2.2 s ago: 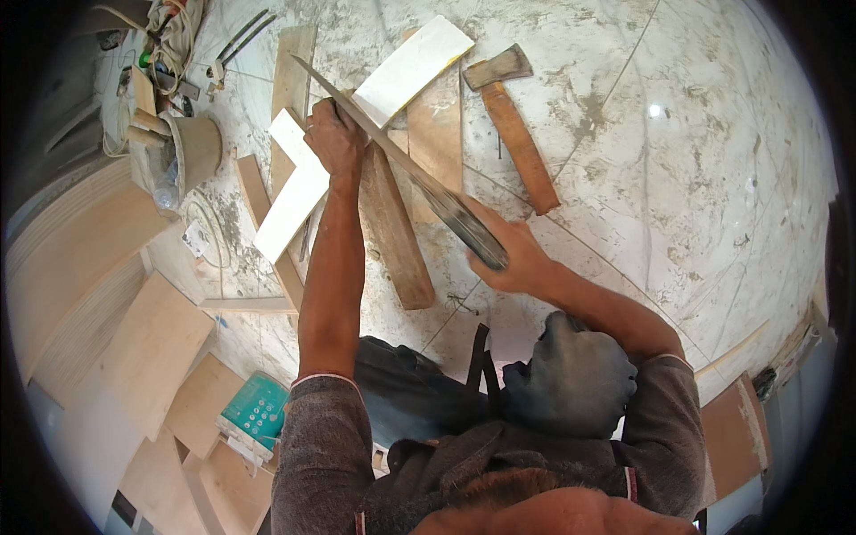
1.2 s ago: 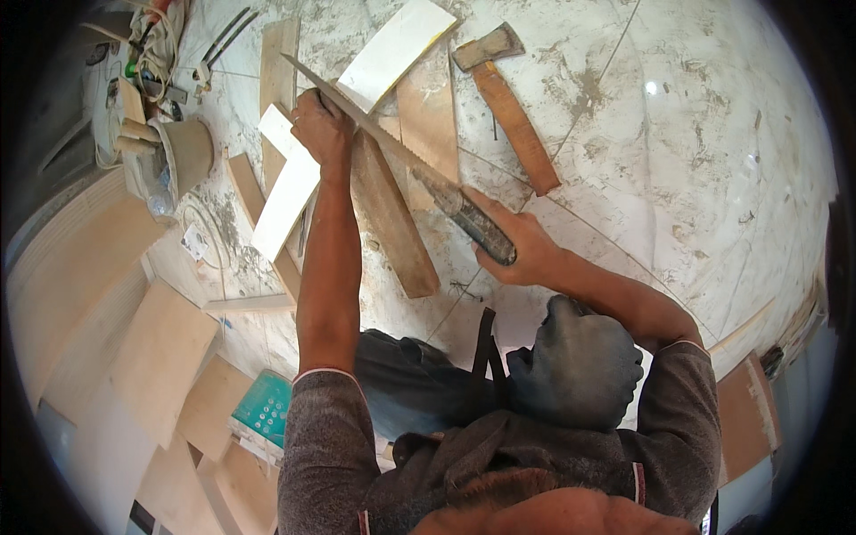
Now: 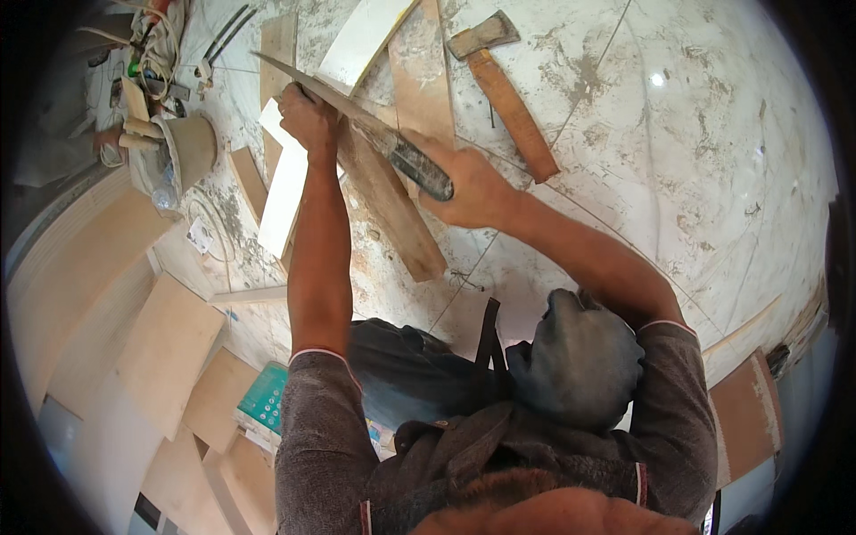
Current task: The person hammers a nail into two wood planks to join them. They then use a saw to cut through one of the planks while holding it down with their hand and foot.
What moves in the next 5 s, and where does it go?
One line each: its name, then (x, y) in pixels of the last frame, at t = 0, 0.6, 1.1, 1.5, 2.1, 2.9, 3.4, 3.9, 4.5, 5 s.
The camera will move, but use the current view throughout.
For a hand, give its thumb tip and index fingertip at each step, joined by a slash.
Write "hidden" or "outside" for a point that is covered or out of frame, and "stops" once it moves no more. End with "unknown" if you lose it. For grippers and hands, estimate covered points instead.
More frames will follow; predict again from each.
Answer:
hand saw with dark handle: (372, 128) (404, 145) (386, 142) (430, 161) (404, 134) (424, 152) (405, 128) (390, 121) (452, 145) (396, 121)
right hand: (448, 205)/(427, 142) (475, 218)/(452, 159) (453, 204)/(427, 148) (499, 223)/(481, 166) (466, 182)/(443, 130) (493, 211)/(470, 155) (478, 190)/(453, 138) (450, 176)/(431, 127) (518, 211)/(495, 157) (476, 185)/(451, 134)

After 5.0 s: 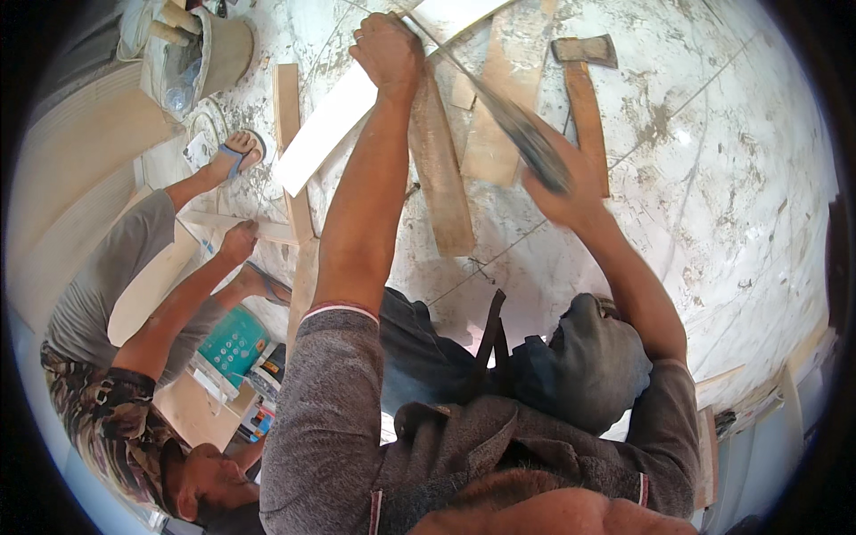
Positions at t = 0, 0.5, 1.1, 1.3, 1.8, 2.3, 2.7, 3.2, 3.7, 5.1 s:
hand saw with dark handle: (484, 94) (471, 79) (518, 139) (472, 85) (517, 132) (526, 145) (465, 77) (458, 71) (467, 81) (435, 58)
long white-faced plank: (383, 67) (382, 67) (378, 68) (381, 69) (379, 57) (381, 60) (377, 57) (373, 59) (375, 64) (366, 60)
left hand: (396, 20)/(387, 25) (392, 24)/(384, 27) (388, 19)/(380, 26) (394, 19)/(385, 25) (382, 18)/(374, 28) (382, 20)/(374, 28) (378, 22)/(374, 31) (373, 20)/(366, 27) (372, 22)/(367, 28) (354, 24)/(356, 37)
right hand: (542, 183)/(535, 127) (521, 171)/(518, 114) (570, 233)/(570, 181) (536, 173)/(531, 118) (564, 228)/(564, 175) (573, 243)/(575, 191) (527, 169)/(521, 116) (529, 156)/(521, 103) (535, 173)/(532, 119) (513, 128)/(500, 78)

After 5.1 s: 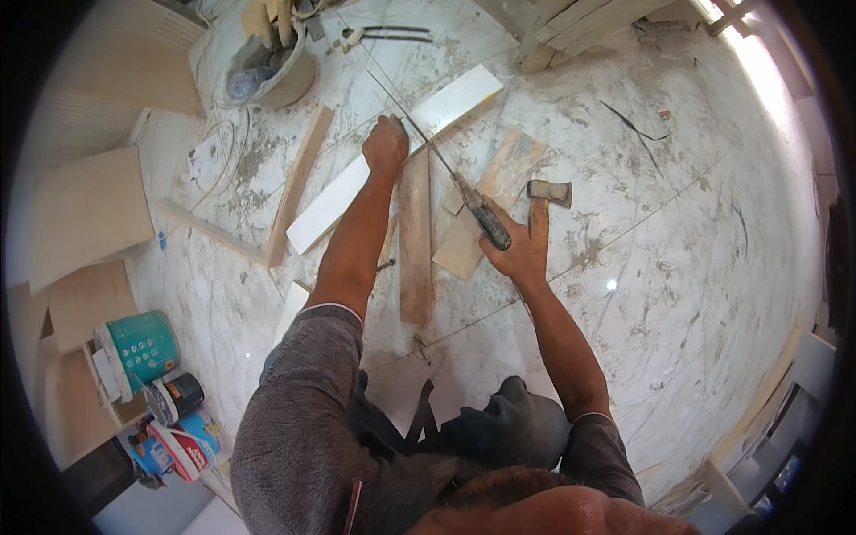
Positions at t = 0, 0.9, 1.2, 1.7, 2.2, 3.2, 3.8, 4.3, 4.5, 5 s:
hand saw with dark handle: (448, 169) (485, 212) (506, 226) (473, 179) (472, 173) (493, 200) (495, 237) (486, 228) (488, 230) (496, 241)
long white-faced plank: (388, 150) (385, 153) (384, 155) (383, 155) (390, 156) (388, 155) (391, 165) (379, 172) (385, 172) (387, 185)
left hand: (395, 117)/(388, 128) (395, 124)/(386, 133) (395, 121)/(391, 138) (398, 119)/(391, 135) (399, 120)/(390, 138) (397, 120)/(388, 131) (417, 156)/(408, 144) (413, 163)/(394, 148) (422, 168)/(396, 148) (421, 178)/(408, 150)
right hand: (483, 236)/(486, 198) (530, 292)/(531, 255) (542, 318)/(556, 277) (521, 247)/(521, 207) (517, 238)/(514, 200) (527, 293)/(537, 248) (527, 319)/(539, 281) (522, 309)/(533, 270) (522, 309)/(533, 272) (532, 329)/(544, 295)

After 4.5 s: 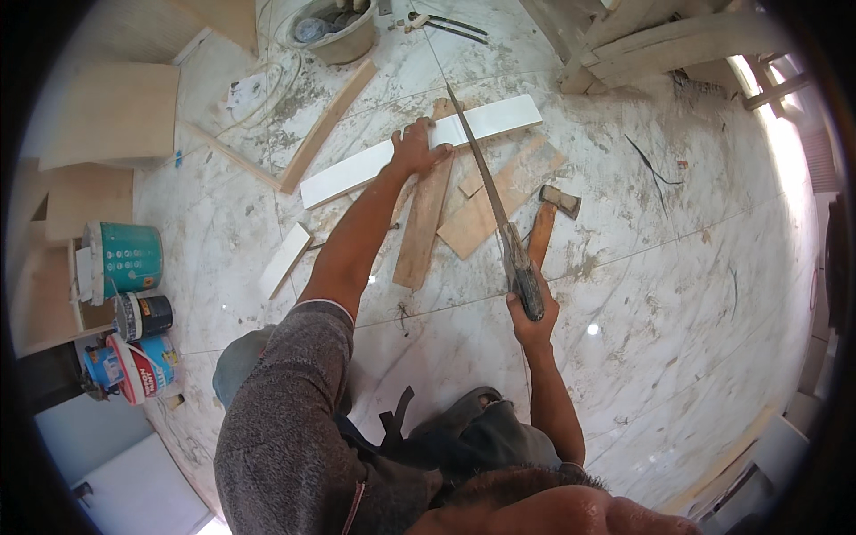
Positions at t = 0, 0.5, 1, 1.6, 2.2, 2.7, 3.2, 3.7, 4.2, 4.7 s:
hand saw with dark handle: (500, 214) (505, 227) (498, 230) (490, 209) (490, 218) (483, 215) (490, 214) (466, 171) (478, 210) (471, 208)
left hand: (453, 150)/(433, 127) (449, 156)/(445, 128) (447, 146)/(441, 123) (442, 127)/(436, 116) (439, 124)/(432, 121) (430, 125)/(425, 123) stops
right hand: (513, 296)/(532, 264) (518, 319)/(538, 288) (514, 312)/(530, 281) (510, 287)/(523, 253) (514, 289)/(523, 250) (514, 289)/(521, 247) (517, 279)/(523, 234) (493, 252)/(498, 208) (503, 272)/(514, 227) (493, 278)/(510, 233)

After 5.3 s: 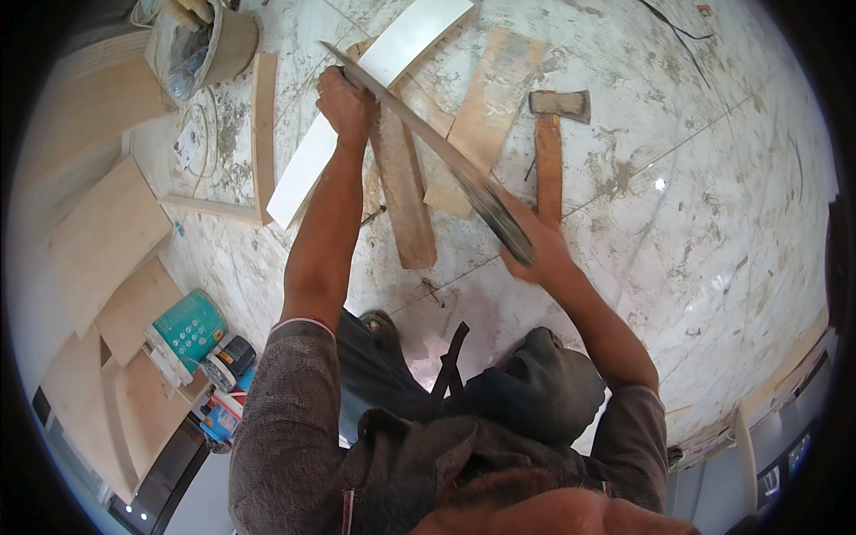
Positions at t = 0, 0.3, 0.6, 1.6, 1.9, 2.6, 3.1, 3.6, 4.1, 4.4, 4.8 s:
hand saw with dark handle: (447, 155) (411, 121) (425, 131) (466, 172) (505, 124) (494, 130) (400, 319) stops
long white-faced plank: (353, 99) (356, 96) (356, 93) (325, 144) (326, 142) (355, 127) (224, 168) (350, 66) (319, 102) (308, 71) (220, 92)
L-shaped pair of joined wood planks: (217, 209) (217, 209) (217, 209) (217, 209) (217, 209) (217, 209) (217, 209) (201, 211) (206, 196) (201, 211) (160, 260)
left hand: (355, 74)/(346, 78) (363, 69)/(355, 71) (365, 68)/(355, 70) (357, 62)/(352, 69) (366, 62)/(358, 64) (422, 72)/(415, 47) (118, 145)/(123, 114) (218, 192)/(219, 193) (256, 168)/(248, 183) (218, 200)/(216, 207) (183, 263)/(172, 257)
right hand: (507, 242)/(505, 190) (481, 218)/(472, 160) (489, 229)/(484, 173) (505, 251)/(509, 208) (527, 218)/(547, 176) (557, 181)/(567, 130) (208, 171)/(194, 67) (271, 77)/outside (265, 109)/outside (210, 83)/outside (142, 126)/(143, 3)

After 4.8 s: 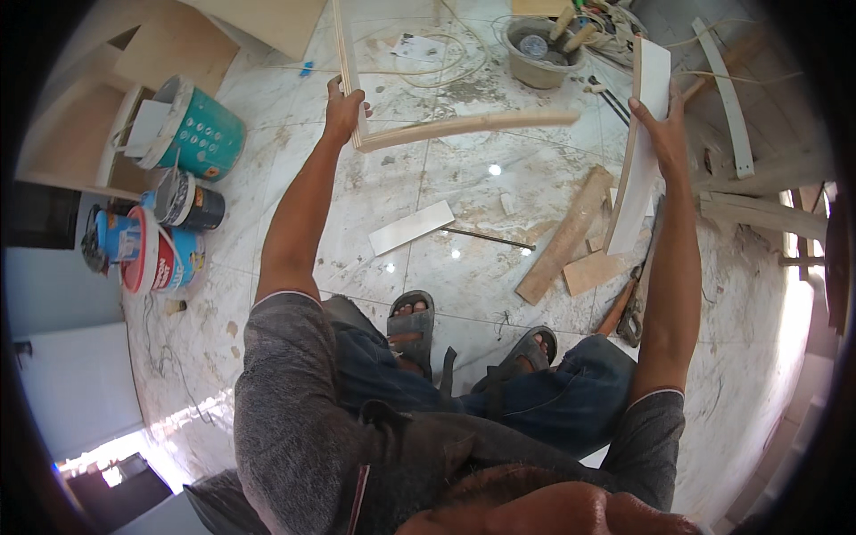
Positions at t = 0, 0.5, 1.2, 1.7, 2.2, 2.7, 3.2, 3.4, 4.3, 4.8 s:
long white-faced plank: (641, 147) (618, 113) (650, 82) (593, 130) (585, 133) (579, 136) (570, 135) (557, 119) stops
L-shaped pair of joined wood planks: (348, 67) (340, 19) (457, 1) (437, 87) (408, 101) (422, 116) (409, 118) (412, 116) (416, 104) (391, 115)
left hand: (361, 96)/(344, 79) (322, 138)/(313, 98) (238, 161)/(244, 119) (226, 204)/(240, 164) (222, 222)/(231, 183) (232, 220)/(245, 182) (226, 223)/(238, 185) (223, 220)/(235, 183) (256, 212)/(255, 169) (569, 99)/(577, 55)
right hand: (629, 102)/(670, 85) (614, 91)/(649, 52) (668, 104)/(654, 36) (617, 97)/(641, 76) (577, 101)/(625, 91) (587, 107)/(610, 95) (588, 116)/(605, 79) (580, 112)/(595, 85) (573, 103)/(585, 67) (571, 101)/(588, 69)

